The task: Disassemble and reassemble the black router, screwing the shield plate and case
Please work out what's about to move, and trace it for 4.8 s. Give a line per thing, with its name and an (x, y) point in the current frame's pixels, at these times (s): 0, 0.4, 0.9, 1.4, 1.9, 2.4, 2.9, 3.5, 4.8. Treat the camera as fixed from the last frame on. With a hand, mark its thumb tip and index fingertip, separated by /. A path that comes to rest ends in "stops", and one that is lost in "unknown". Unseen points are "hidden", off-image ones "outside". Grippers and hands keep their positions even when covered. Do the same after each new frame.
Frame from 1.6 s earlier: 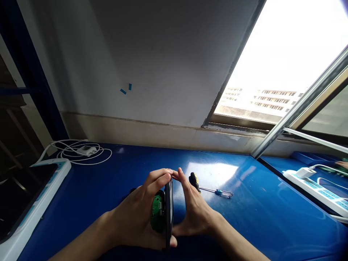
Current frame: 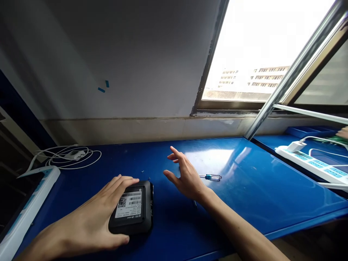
black router case with label: (132, 207) (138, 207) (138, 209) (139, 205) (137, 201) (128, 208) stops
black and yellow screwdriver: (183, 170) (183, 170) (183, 170) (183, 170) (183, 170) (183, 170) (177, 162) (160, 162) (163, 171)
left hand: (122, 230)/(141, 182) (122, 230)/(140, 185) (127, 232)/(140, 189) (129, 225)/(138, 188) (131, 227)/(140, 187) (132, 229)/(138, 187) (137, 221)/(140, 186) (138, 232)/(141, 190) (135, 248)/(148, 199)
right hand: (165, 171)/(171, 147) (163, 173)/(165, 152) (161, 177)/(159, 161) (145, 238)/(140, 189) (143, 242)/(140, 185) (177, 161)/(182, 152) (177, 158)/(179, 152) (173, 158)/(178, 152) (171, 156)/(173, 157)

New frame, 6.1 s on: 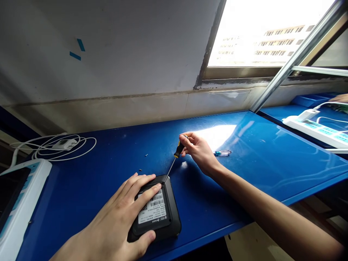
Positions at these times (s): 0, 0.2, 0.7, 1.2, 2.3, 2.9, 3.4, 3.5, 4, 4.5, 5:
black router case with label: (154, 208) (154, 208) (154, 208) (155, 207) (148, 201) (149, 196) (147, 199) stops
black and yellow screwdriver: (177, 153) (177, 153) (178, 152) (173, 143) (173, 162) (172, 153) (165, 151) (165, 152) (156, 171) (156, 175) (171, 154)
left hand: (145, 224)/(159, 187) (145, 224)/(159, 186) (145, 221)/(161, 186) (148, 221)/(162, 184) (155, 236)/(157, 182) outside/(166, 212) (143, 253)/(153, 201) (126, 237)/(140, 194) (106, 226)/(123, 201) (112, 249)/(126, 216) (124, 234)/(128, 221)
right hand: (178, 134)/(180, 138) (178, 134)/(180, 139) (178, 134)/(180, 138) (178, 137)/(185, 134) (172, 145)/(170, 144) (175, 142)/(174, 140) (171, 145)/(174, 142) (171, 144)/(174, 142) (164, 160)/(165, 154) (161, 164)/(163, 158) (177, 140)/(177, 136)

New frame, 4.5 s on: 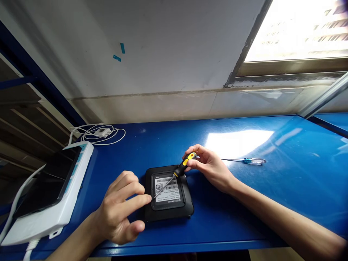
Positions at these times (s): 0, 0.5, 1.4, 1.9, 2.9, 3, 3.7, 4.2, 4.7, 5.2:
black router case with label: (167, 191) (167, 191) (167, 192) (187, 182) (187, 183) (187, 183) (185, 182) (180, 175) stops
black and yellow screwdriver: (179, 170) (195, 153) (202, 151) (218, 144) (217, 142) (215, 142) (218, 144) (212, 149) stops
left hand: (143, 224)/(152, 201) (151, 215)/(152, 206) (159, 219)/(158, 170) (178, 205)/(184, 162) (182, 213)/(180, 162) (181, 213)/(180, 162) (178, 208)/(179, 161) (175, 197)/(174, 156) stops
right hand: (185, 161)/(186, 155) (203, 139)/(202, 136) (209, 141)/(216, 132) (228, 128)/(226, 119) (235, 127)/(226, 116) (228, 128)/(225, 116) (225, 128)/(228, 115) (218, 133)/(217, 123) (219, 135)/(213, 125) (219, 134)/(213, 125)

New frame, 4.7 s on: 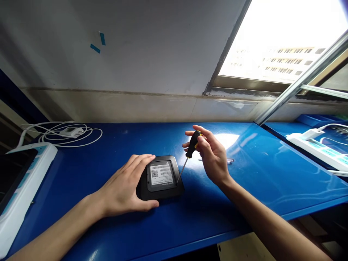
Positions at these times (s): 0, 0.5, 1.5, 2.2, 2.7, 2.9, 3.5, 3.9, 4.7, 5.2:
black and yellow screwdriver: (190, 152) (190, 152) (190, 150) (180, 152) (174, 156) (174, 156) (175, 155) (175, 156) (195, 151) (187, 159)
left hand: (156, 202)/(156, 159) (156, 201)/(156, 159) (156, 202)/(157, 159) (160, 206)/(161, 162) (161, 206)/(161, 162) (161, 207)/(161, 162) (161, 208)/(160, 162) (162, 207)/(160, 161) (161, 207)/(160, 161) (159, 205)/(158, 158)
right hand: (198, 137)/(193, 128) (198, 136)/(193, 127) (193, 137)/(194, 127) (190, 140)/(191, 134) (186, 144)/(184, 137) (188, 144)/(183, 135) (188, 144)/(182, 131) (184, 145)/(180, 134) (190, 136)/(189, 132) (179, 151)/(181, 147)

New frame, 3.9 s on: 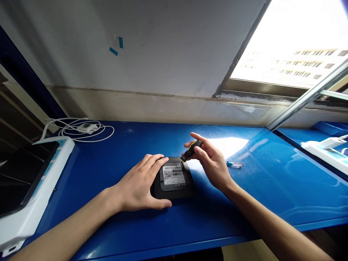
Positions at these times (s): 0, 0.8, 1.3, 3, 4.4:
black router case with label: (173, 177) (173, 177) (171, 175) (170, 174) (166, 168)
black and yellow screwdriver: (186, 155) (205, 152) (196, 160) (197, 165) (197, 165)
small clear blue-handled screwdriver: (232, 165) (232, 165) (232, 165) hidden (206, 147)
left hand: (170, 204)/(169, 160) (169, 205)/(169, 160) (168, 203)/(167, 157) (167, 199)/(167, 156) (161, 189)/(161, 152)
right hand: (194, 146)/(190, 135) (201, 137)/(198, 133) (188, 151)/(189, 148) unknown

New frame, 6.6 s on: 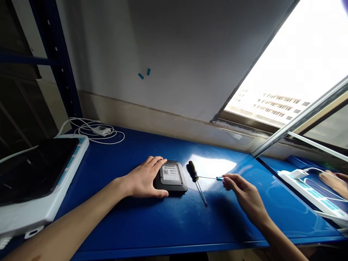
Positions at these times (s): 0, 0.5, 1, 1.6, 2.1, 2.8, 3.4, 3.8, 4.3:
black router case with label: (171, 176) (173, 190) (173, 190) (173, 191) (172, 190) (171, 190) (172, 190) (171, 184) (170, 180)
small clear blue-handled screwdriver: (219, 178) (219, 181) (213, 180) (214, 183) (211, 180) (213, 194) (224, 179) (228, 174) (228, 174)
left hand: (168, 197)/(169, 161) (164, 214)/(174, 170) (164, 216)/(174, 172) (165, 215)/(174, 172) (164, 214)/(173, 173) (162, 211)/(171, 170) (165, 212)/(171, 169) (165, 204)/(169, 165) (165, 198)/(167, 162)
right hand: (224, 179)/(222, 178) (228, 181)/(226, 179) (218, 178)/(219, 177) (220, 183)/(220, 181) (214, 178)/(216, 179) (217, 193)/(214, 194) (225, 177)/(226, 179) (190, 160)/(191, 158) (177, 160)/(177, 167)

